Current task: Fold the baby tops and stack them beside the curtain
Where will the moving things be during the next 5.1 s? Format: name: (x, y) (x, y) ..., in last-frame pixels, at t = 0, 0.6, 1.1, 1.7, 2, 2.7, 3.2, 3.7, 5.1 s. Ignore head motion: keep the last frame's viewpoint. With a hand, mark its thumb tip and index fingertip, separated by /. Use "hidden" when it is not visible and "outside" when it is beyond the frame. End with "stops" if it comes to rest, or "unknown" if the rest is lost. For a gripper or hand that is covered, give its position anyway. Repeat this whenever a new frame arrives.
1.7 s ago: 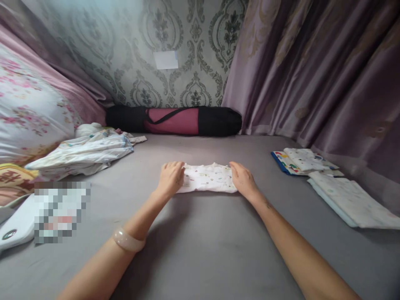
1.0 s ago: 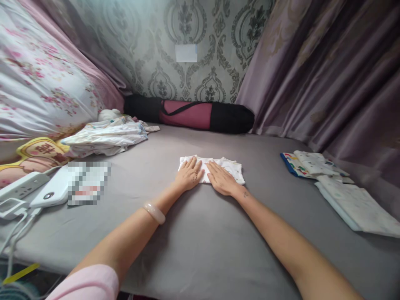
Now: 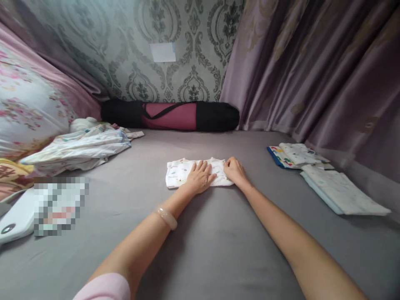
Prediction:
left hand: (216, 174)/(211, 166) (218, 177)/(212, 166) (217, 177)/(212, 166) (194, 175)/(190, 164) (185, 179)/(186, 167) (172, 161)/(172, 160) (178, 164)/(177, 162) (203, 173)/(203, 165) (177, 181)/(178, 173)
right hand: (227, 163)/(226, 163) (226, 162)/(225, 158) (231, 164)/(231, 165) (205, 176)/(201, 167) (214, 175)/(209, 168) (227, 160)/(222, 158) (222, 164)/(221, 161) (204, 172)/(201, 163) (207, 172)/(204, 162)

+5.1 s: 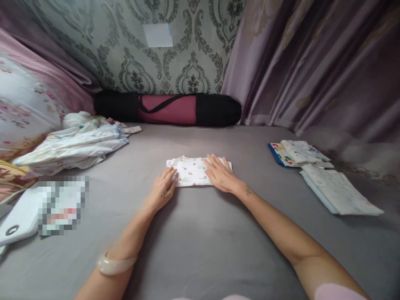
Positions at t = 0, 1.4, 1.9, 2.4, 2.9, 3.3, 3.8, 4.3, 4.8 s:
left hand: (176, 181)/(178, 171) (162, 175)/(166, 171) (164, 177)/(169, 170) (170, 178)/(174, 172) (175, 178)/(179, 174) (178, 177)/(182, 173) (190, 168)/(196, 164) (199, 169)/(199, 163) (199, 169)/(199, 159)
right hand: (207, 172)/(204, 161) (171, 172)/(172, 160) (169, 172)/(168, 162) (232, 159)/(232, 163) (222, 163)/(227, 169) (220, 163)/(227, 168) (219, 164)/(223, 166) (222, 169)/(219, 163) (215, 161)/(210, 152)

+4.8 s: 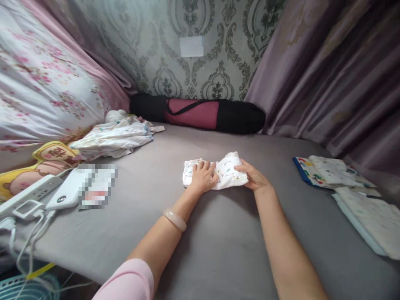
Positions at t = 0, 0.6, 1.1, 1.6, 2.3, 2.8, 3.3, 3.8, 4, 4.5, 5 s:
white baby top with small colorful prints: (216, 173) (204, 172) (198, 171) stops
left hand: (215, 174)/(216, 164) (202, 166)/(204, 163) (185, 162)/(186, 165) (191, 167)/(187, 165) (183, 160)/(182, 158) (185, 169)/(183, 174) (185, 190)/(182, 186) (182, 179)/(179, 181) (182, 167)/(180, 170) (192, 173)/(183, 175) (191, 174)/(187, 175)
right hand: (233, 168)/(229, 158) (202, 166)/(203, 155) (186, 169)/(191, 160) (181, 186)/(181, 185) (193, 168)/(193, 159) (190, 174)/(188, 163) (192, 171)/(189, 165) (185, 181)/(183, 169) (181, 187)/(181, 174) (182, 197)/(178, 197) (202, 179)/(204, 168)

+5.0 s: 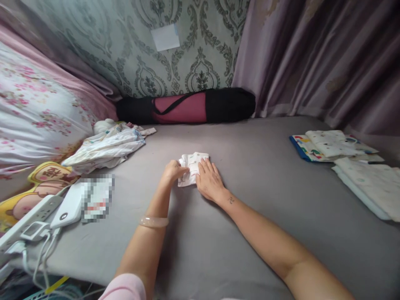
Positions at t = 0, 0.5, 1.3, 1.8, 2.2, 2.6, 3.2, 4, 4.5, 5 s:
white baby top with small colorful prints: (194, 169) (196, 168) (193, 156) (213, 162) (215, 164) stops
left hand: (187, 171)/(183, 173) (190, 169)/(186, 170) (196, 148)/(190, 143) (224, 154)/(213, 147) (201, 156)/(200, 152) (218, 163)/(212, 153) (226, 159)/(221, 153) (239, 170)/(229, 158) (212, 164)/(205, 155) (200, 159)/(197, 163)
right hand: (197, 175)/(198, 163) (201, 167)/(199, 158) (260, 135)/(250, 132) (258, 134)/(246, 137) (239, 142)/(232, 145) (243, 141)/(238, 145) (243, 140)/(239, 143) (242, 140)/(239, 142) (236, 146)/(234, 149) (226, 162)/(230, 166)

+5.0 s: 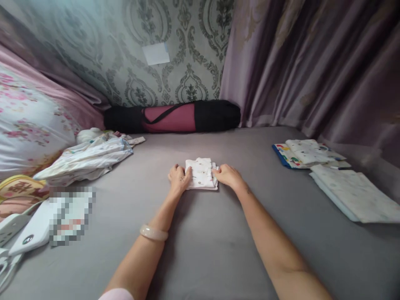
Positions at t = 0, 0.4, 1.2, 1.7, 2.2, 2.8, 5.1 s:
white baby top with small colorful prints: (201, 174) (203, 174) (204, 175) (236, 173) (310, 146) (313, 144) hidden
left hand: (188, 168)/(186, 172) (197, 167)/(190, 168) (199, 169)/(196, 157) (194, 168)/(192, 164) unknown
right hand: (213, 170)/(218, 174) (209, 170)/(214, 175) (206, 167)/(207, 169) (237, 167)/(237, 162) (315, 143)/(315, 137) (316, 139)/(317, 134) unknown

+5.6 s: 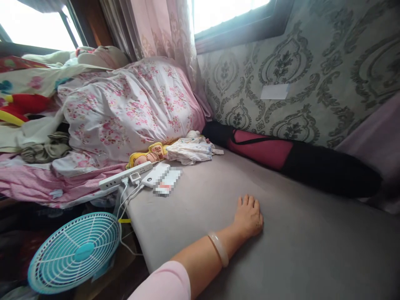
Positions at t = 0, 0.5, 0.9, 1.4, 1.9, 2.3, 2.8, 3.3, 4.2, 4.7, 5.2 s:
white baby top with light blue trim: (189, 150) (189, 150) (189, 150) (189, 150) (191, 149) (204, 146) (232, 164) (247, 183) (284, 229) (284, 245) (276, 236)
left hand: (262, 213)/(257, 202) (262, 214)/(257, 206) (230, 195)/(233, 193) (174, 147)/(170, 144) (181, 145)/(178, 148) (208, 130)/(204, 133) (242, 140)/(241, 132) unknown

